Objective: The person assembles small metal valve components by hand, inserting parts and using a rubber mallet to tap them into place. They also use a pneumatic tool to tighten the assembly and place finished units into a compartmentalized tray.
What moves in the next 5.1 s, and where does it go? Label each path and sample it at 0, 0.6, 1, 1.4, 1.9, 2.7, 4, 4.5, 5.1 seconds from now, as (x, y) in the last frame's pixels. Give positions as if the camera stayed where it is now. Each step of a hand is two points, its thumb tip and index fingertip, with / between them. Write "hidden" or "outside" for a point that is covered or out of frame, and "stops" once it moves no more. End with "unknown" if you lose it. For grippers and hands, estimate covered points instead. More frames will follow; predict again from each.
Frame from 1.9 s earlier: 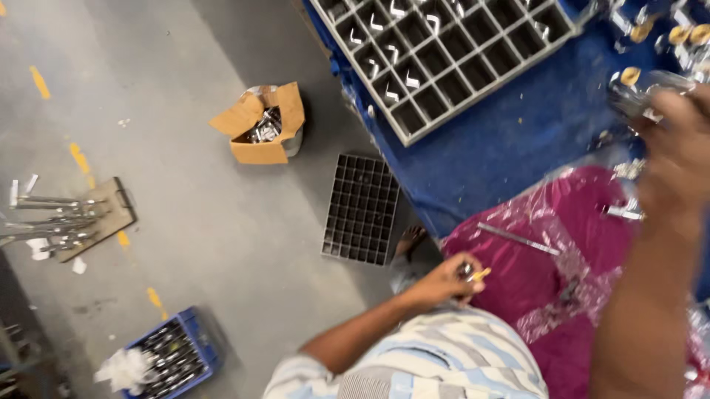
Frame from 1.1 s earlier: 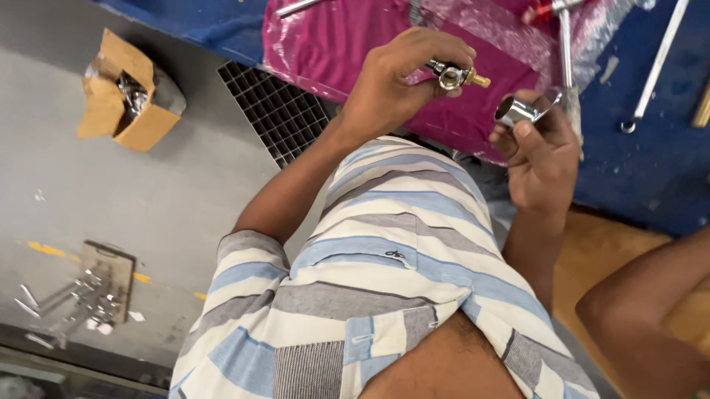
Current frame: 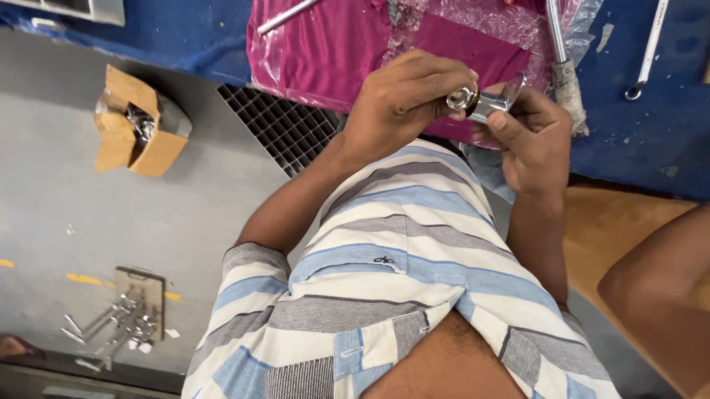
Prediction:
chrome valve body with brass stem: (459, 99) (441, 100) (444, 96) (439, 71) (403, 47) (444, 63) (458, 42) (440, 47) (435, 52)
chrome lever handle cap: (490, 106) (468, 107) (465, 100) (444, 90) (517, 93) (462, 84) (460, 62) (449, 60) (439, 66)
left hand: (446, 100)/(471, 80) (435, 107)/(455, 83) (434, 109)/(456, 81) (432, 72)/(450, 64) (399, 34)/(410, 28) (442, 63)/(454, 58) (450, 40)/(473, 40) (440, 60)/(454, 48) (428, 58)/(447, 40)
right hand: (498, 111)/(492, 94) (474, 113)/(472, 97) (464, 106)/(458, 91) (434, 107)/(458, 86) (503, 103)/(528, 81) (454, 103)/(478, 81) (435, 78)/(463, 55) (444, 77)/(465, 50) (443, 74)/(454, 65)

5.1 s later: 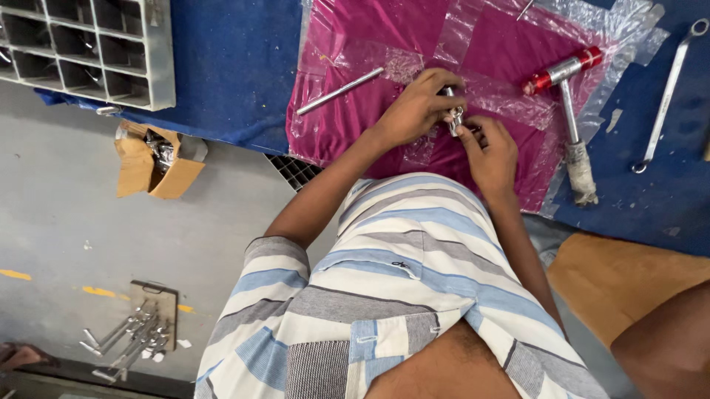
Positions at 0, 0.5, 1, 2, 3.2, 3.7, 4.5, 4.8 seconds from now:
chrome valve body with brass stem: (453, 110) (449, 92) (446, 86) (449, 83) (449, 86) (445, 90) (418, 96) (418, 95)
chrome lever handle cap: (457, 127) (458, 116) (454, 111) hidden (461, 130) (461, 130) (428, 120) (430, 119)
steel rod punch: (339, 91) (356, 77) (415, 76) (448, 114) (448, 123) (433, 132) (377, 82) (333, 53)
red-headed mallet: (571, 122) (571, 122) (571, 122) (499, 155) (508, 158) (524, 187) (551, 137) (551, 137)
left hand: (445, 115)/(464, 101) (345, 69)/(336, 58) (404, 48)/(423, 46) (469, 91)/(459, 107) (473, 102)/(458, 115) (466, 105)/(453, 115) (399, 69)/(406, 87) (321, 61)/(305, 36)
right hand: (459, 131)/(470, 122) (449, 116)/(463, 96) (444, 111)/(456, 90) (502, 165)/(505, 156) (507, 171)/(513, 152) (505, 183)/(509, 166) (421, 117)/(428, 103) (421, 114)/(431, 99)

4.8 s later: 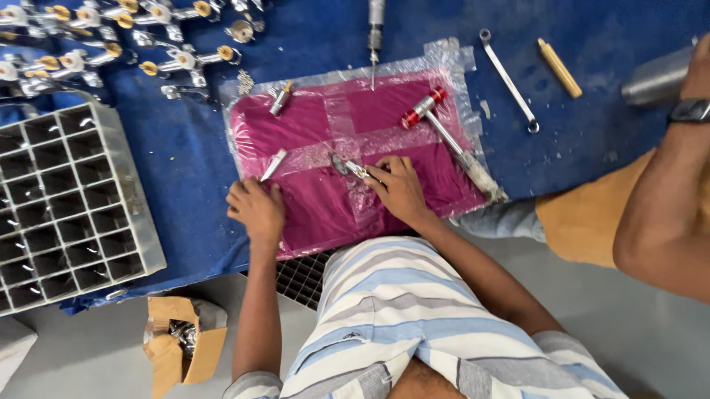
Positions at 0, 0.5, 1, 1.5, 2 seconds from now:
chrome valve body with brass stem: (356, 170) (365, 175) (386, 174) (392, 149) (379, 141)
chrome lever handle cap: (373, 180) (381, 173) (398, 174) (399, 165) (386, 151)
steel rod punch: (270, 171) (274, 191) stops
left hand: (274, 186)/(254, 176) (361, 180)/(368, 168) (380, 183)/(391, 155) (388, 153)/(390, 148) (396, 163)/(380, 135)
right hand: (366, 181)/(368, 167) (375, 178)/(391, 167) (408, 171)/(400, 169) (395, 180)/(405, 148) (393, 173)/(400, 137)

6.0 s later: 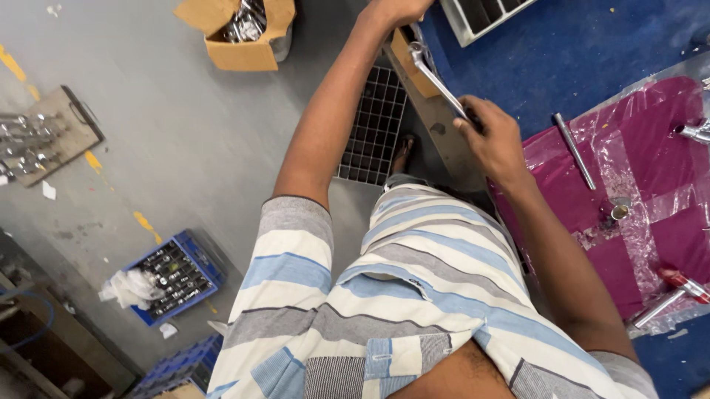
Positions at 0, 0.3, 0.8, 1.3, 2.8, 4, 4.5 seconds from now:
chrome valve body with brass stem: hidden hidden hidden outside outside (563, 239) (612, 262)
chrome lever handle cap: hidden hidden hidden hidden (547, 175) (558, 281) (577, 276)
steel ring spanner: (444, 91) (451, 63) (457, 54) (453, 61) (666, 300) outside outside
left hand: outside/(427, 10) outside/(425, 6) outside/(426, 3) outside outside (561, 248)/(571, 234) (601, 274)/(619, 260)
right hand: (457, 122)/(462, 102) (464, 81)/(462, 71) (470, 69)/(469, 67) (474, 87)/(462, 68) (644, 310)/(648, 310) (585, 301)/(583, 280) (599, 293)/(628, 291)

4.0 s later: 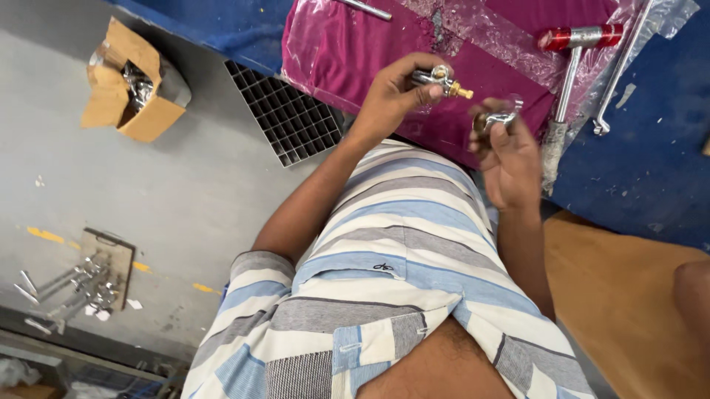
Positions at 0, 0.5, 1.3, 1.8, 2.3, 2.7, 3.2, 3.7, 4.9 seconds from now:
chrome valve body with brass stem: (439, 80) (455, 72) (474, 47) (469, 32) (418, 24) (401, 86) (430, 121) hidden hidden
chrome lever handle cap: (499, 119) (489, 104) (478, 70) (455, 59) (400, 42) (382, 98) (412, 114) (430, 131) (458, 150)
pneumatic screwdriver with blue hose: hidden hidden hidden hidden outside (628, 33) (573, 190) (546, 205) (544, 185)
left hand: (442, 90)/(445, 68) (450, 91)/(465, 63) (470, 50)/(487, 44) (471, 73)/(489, 21) (418, 42)/(427, 27) (390, 67)/(419, 74) (430, 85)/(438, 108) (447, 102)/(446, 120) (470, 115)/(470, 135)
right hand: (497, 124)/(489, 105) (467, 111)/(497, 87) (463, 86)/(491, 66) (453, 79)/(476, 47) outside (620, 36)/(605, 8) (506, 150)/(506, 156) (501, 172)/(500, 173) (514, 154)/(519, 156)

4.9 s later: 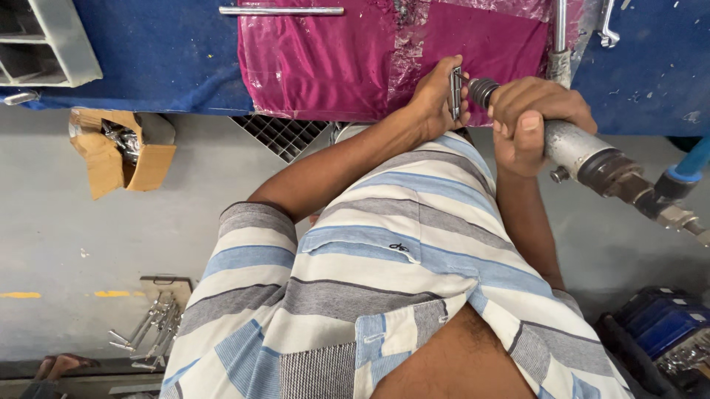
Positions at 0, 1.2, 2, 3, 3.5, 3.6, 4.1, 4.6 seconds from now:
chrome valve body with brass stem: hidden hidden (379, 29) (583, 81) outside outside outside outside
chrome lever handle cap: (456, 93) hidden (371, 51) (575, 71) outside outside outside outside
pneumatic screwdriver with blue hose: (566, 144) (480, 139) outside outside stops
left hand: (459, 58)/(465, 78) (389, 29)/(400, 53) outside outside (517, 33)/outside (523, 27)/outside (438, 69)/(441, 49) (366, 96)/(364, 87)
right hand: (523, 113)/(529, 111) (386, 88)/(399, 77) outside (452, 6)/outside (575, 40)/(598, 22) (626, 11)/outside outside outside

